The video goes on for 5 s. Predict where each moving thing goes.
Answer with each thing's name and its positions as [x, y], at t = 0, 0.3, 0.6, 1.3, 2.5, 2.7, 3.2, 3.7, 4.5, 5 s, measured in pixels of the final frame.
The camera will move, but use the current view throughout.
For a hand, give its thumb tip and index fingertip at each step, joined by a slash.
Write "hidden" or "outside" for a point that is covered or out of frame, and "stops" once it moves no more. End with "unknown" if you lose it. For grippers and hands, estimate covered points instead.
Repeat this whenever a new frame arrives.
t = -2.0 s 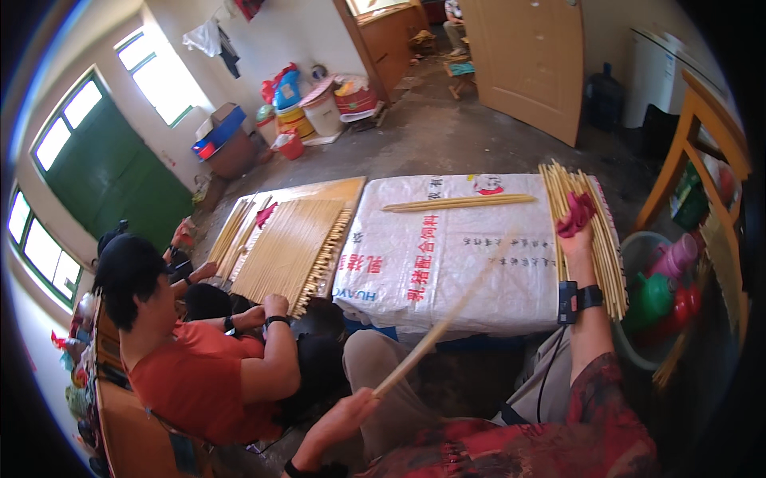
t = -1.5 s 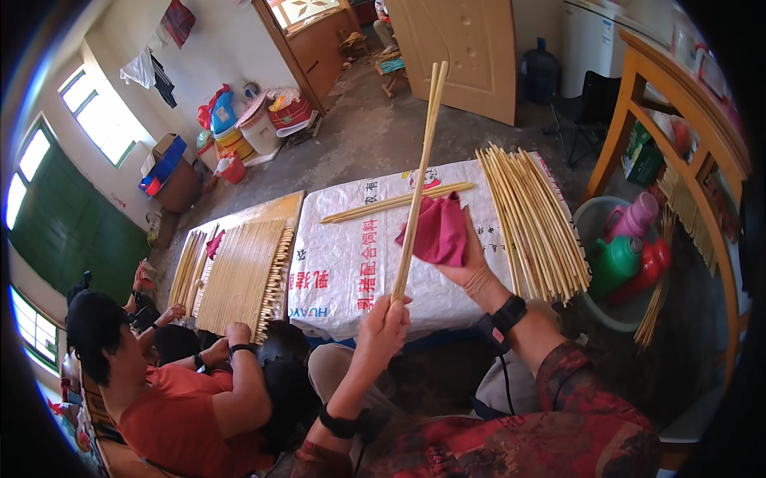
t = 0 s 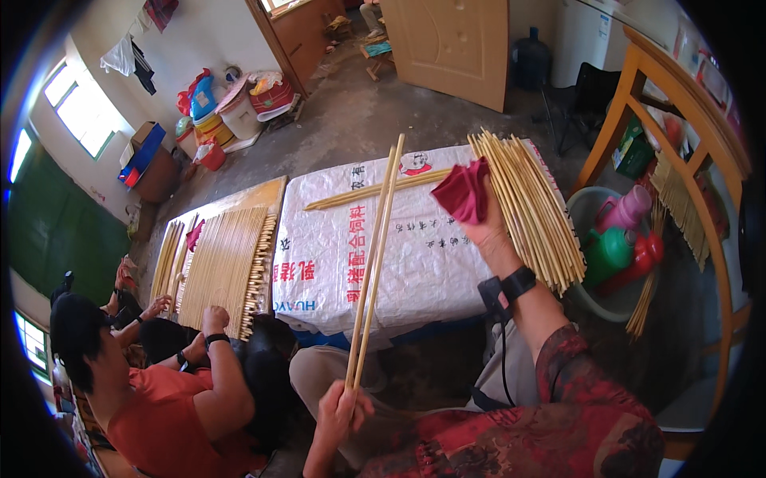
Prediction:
pair of long yellow stalks: [377, 263] [422, 215] [432, 209] [399, 308] [334, 251] [304, 335] [371, 356] [277, 370] [384, 222] [343, 237]
magenta wiping cloth: [463, 191] [415, 250] [420, 254] [518, 176] [394, 268] [376, 318] [373, 345] [437, 218] [413, 265] [381, 282]
left hand: [350, 389]/[359, 396] [406, 292]/[415, 303] [424, 287]/[427, 292] [354, 411]/[362, 418] [379, 340]/[376, 327] [366, 364]/[367, 353] [340, 391]/[334, 385] [251, 435]/[249, 433] [403, 285]/[399, 283] [377, 277]/[377, 278]
right hand: [490, 174]/[471, 167] [428, 235]/[408, 237] [422, 244]/[410, 249] [529, 165]/[515, 160] [390, 291]/[393, 290] [379, 332]/[373, 317] [388, 338]/[383, 336] [436, 227]/[431, 221] [426, 235]/[399, 243] [403, 278]/[389, 273]

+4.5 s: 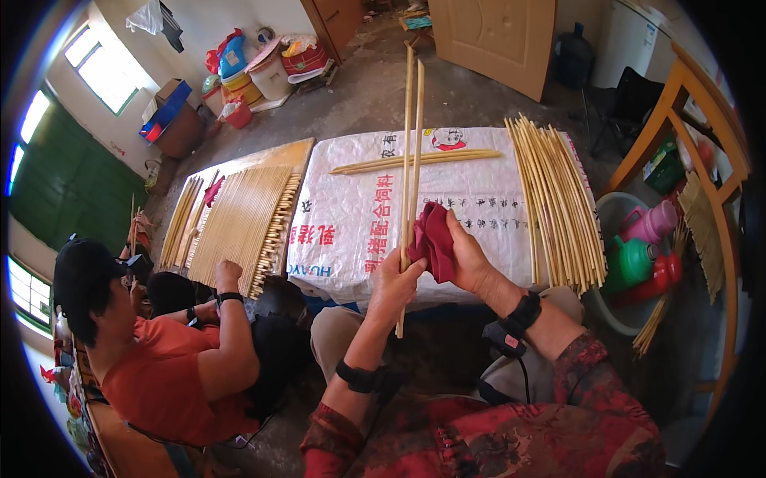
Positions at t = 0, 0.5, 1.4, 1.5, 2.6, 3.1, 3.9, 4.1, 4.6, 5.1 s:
pair of long yellow stalks: [409, 194] [366, 204] [398, 245] [408, 248] [468, 196] [449, 203] [460, 179] [465, 178] [459, 186] [452, 189]
magenta wiping cloth: [434, 241] [400, 255] [449, 213] [423, 216] [455, 216] [433, 247] [446, 227] [453, 217] [448, 217] [445, 220]
left hand: [422, 260]/[418, 259] [396, 250]/[396, 251] [409, 277]/[418, 277] [416, 277]/[426, 278] [453, 297]/[447, 296] [439, 277]/[438, 280] [452, 273]/[445, 275] [455, 275]/[446, 279] [448, 282]/[441, 287] [440, 283]/[431, 284]
right hand: [452, 212]/[422, 217] [424, 254]/[409, 246] [461, 209]/[455, 200] [430, 241]/[425, 232] [471, 199]/[455, 202] [448, 228]/[434, 228] [462, 209]/[445, 212] [470, 200]/[452, 203] [463, 200]/[451, 202] [453, 202]/[443, 200]

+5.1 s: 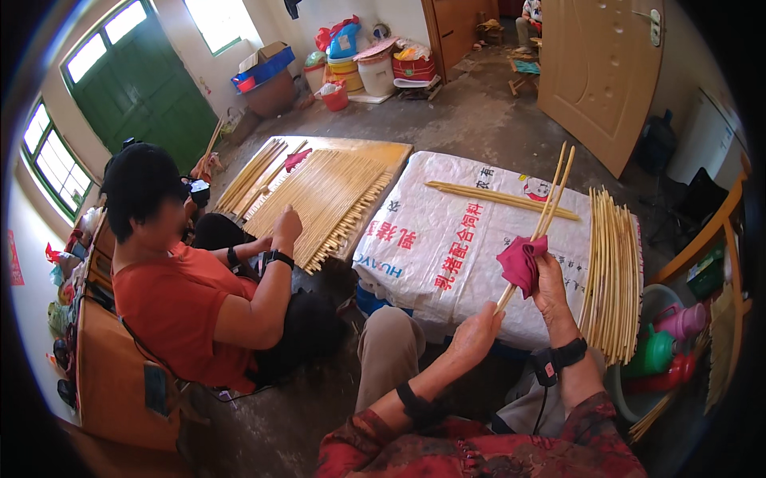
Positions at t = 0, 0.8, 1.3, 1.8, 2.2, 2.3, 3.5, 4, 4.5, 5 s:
pair of long yellow stalks: [537, 237] [547, 234] [544, 273] [537, 266] [545, 234] [546, 233] [545, 271] stops
magenta wiping cloth: [522, 262] [524, 262] [562, 248] [557, 250] [518, 264] [521, 262] [572, 242] stops
left hand: [501, 316]/[491, 315] [520, 301]/[509, 299] [486, 352]/[475, 353] [482, 343]/[474, 347] [514, 305]/[509, 317] [515, 305]/[513, 318] [472, 326]/[467, 335] [480, 319]/[477, 329] stops
right hand: [535, 248]/[525, 244] [537, 251]/[525, 250] [574, 236]/[563, 235] [567, 239]/[557, 239] [538, 256]/[524, 253] [539, 256]/[525, 255] [584, 232]/[573, 228] [589, 233]/[578, 225] [588, 235]/[577, 231] [585, 235]/[575, 231]

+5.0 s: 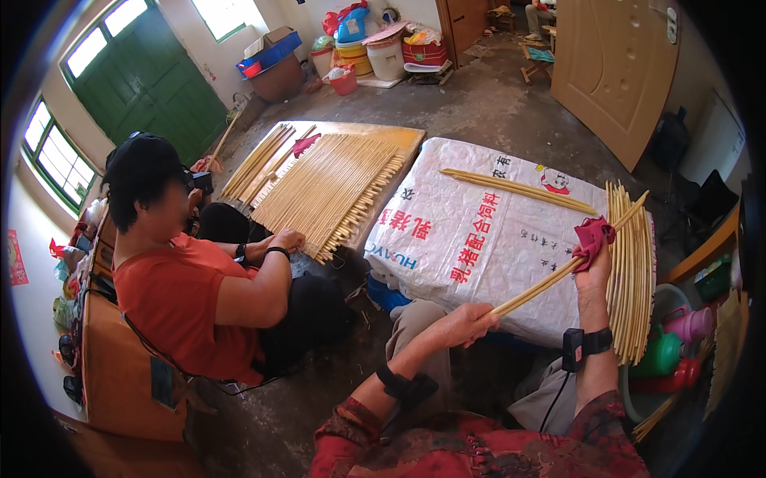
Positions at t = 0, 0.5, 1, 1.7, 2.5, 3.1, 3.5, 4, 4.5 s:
pair of long yellow stalks: [570, 266] [568, 267] [569, 267] [569, 268] [569, 271] [567, 274] [558, 292] [552, 238] [539, 303]
magenta wiping cloth: [592, 240] [591, 240] [590, 241] [591, 240] [593, 243] [585, 242] [598, 236] [528, 268] [578, 244]
left hand: [499, 317]/[493, 329] [498, 317]/[493, 327] [500, 318]/[494, 328] [500, 325]/[494, 330] [499, 331]/[488, 332] [502, 345]/[488, 347] [479, 366]/[463, 367] [525, 300]/[516, 308] [458, 378]/[443, 382]
right hand: [603, 231]/[593, 226] [602, 232]/[591, 227] [601, 234]/[591, 228] [602, 234]/[592, 228] [606, 234]/[595, 231] [598, 231]/[588, 228] [609, 227]/[597, 226] [543, 255]/[532, 254] [595, 232]/[582, 230]

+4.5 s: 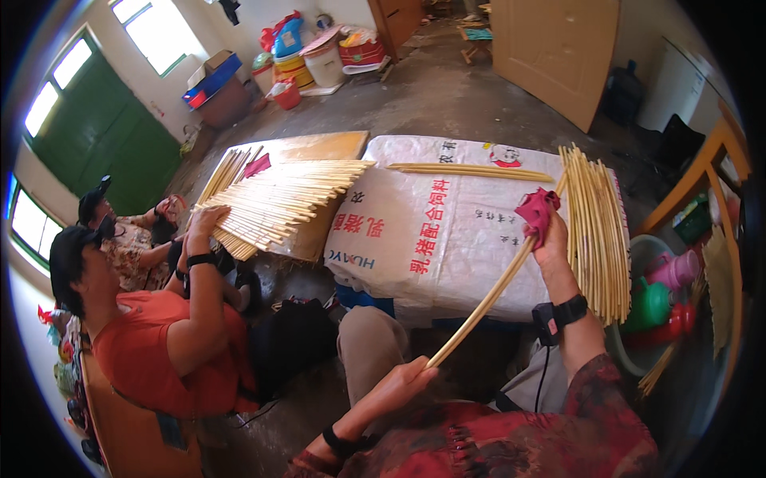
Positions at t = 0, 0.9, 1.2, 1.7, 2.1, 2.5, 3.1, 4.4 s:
pair of long yellow stalks: [505, 281] [518, 265] [493, 227] [524, 245] [490, 295] [409, 300] [520, 198] [433, 211]
magenta wiping cloth: [537, 214] [551, 204] [473, 259] [533, 217] [558, 202] [600, 200] [482, 240] [504, 235]
left hand: [437, 370]/[423, 375] [448, 355]/[446, 364] [472, 301]/[473, 316] [473, 327]/[466, 338] [391, 387]/[382, 393] [351, 370]/[360, 372] [475, 274]/[467, 267] [385, 315]/[385, 296]
right hand: [553, 199]/[539, 199] [563, 196]/[549, 189] [490, 242]/[477, 244] [545, 199]/[533, 200] [578, 191]/[565, 186] [614, 197]/[603, 179] [508, 241]/[494, 233] [522, 222]/[507, 215]

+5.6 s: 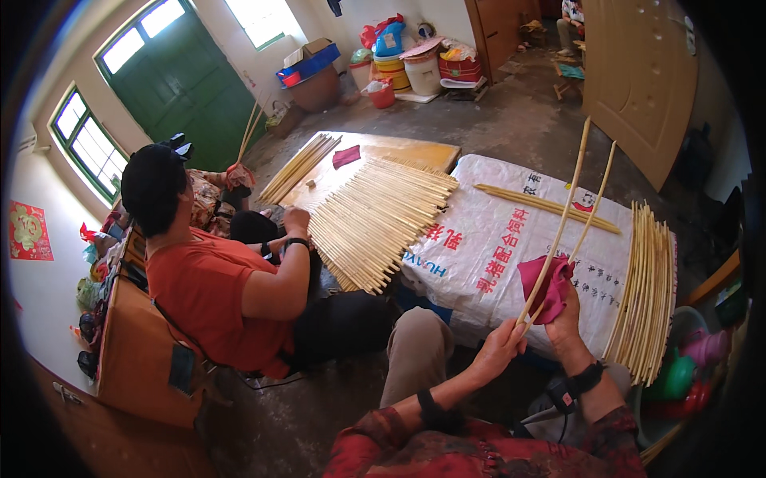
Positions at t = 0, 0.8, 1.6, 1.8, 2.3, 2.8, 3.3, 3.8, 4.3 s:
pair of long yellow stalks: [565, 239] [559, 243] [566, 307] [547, 331] [550, 246] [603, 288] [533, 277] [531, 280] [517, 287]
magenta wiping cloth: [546, 286] [537, 294] [621, 261] [644, 261] [586, 274] [614, 259] [529, 311] [526, 313] [540, 365]
left hand: [522, 327]/[525, 333] [527, 314]/[526, 319] [481, 371]/[475, 374] [441, 386]/[439, 389] [496, 334]/[500, 340] [530, 365]/[528, 365] [532, 268]/[543, 264] [534, 242]/[541, 256] [492, 222]/[501, 232]
right hand: [564, 275]/[553, 268] [541, 287]/[537, 277] [634, 252]/[625, 248] [653, 255]/[646, 253] [608, 269]/[597, 253] [634, 254]/[619, 246] [535, 293]/[529, 283] [529, 293]/[523, 288] [539, 352]/[537, 350]

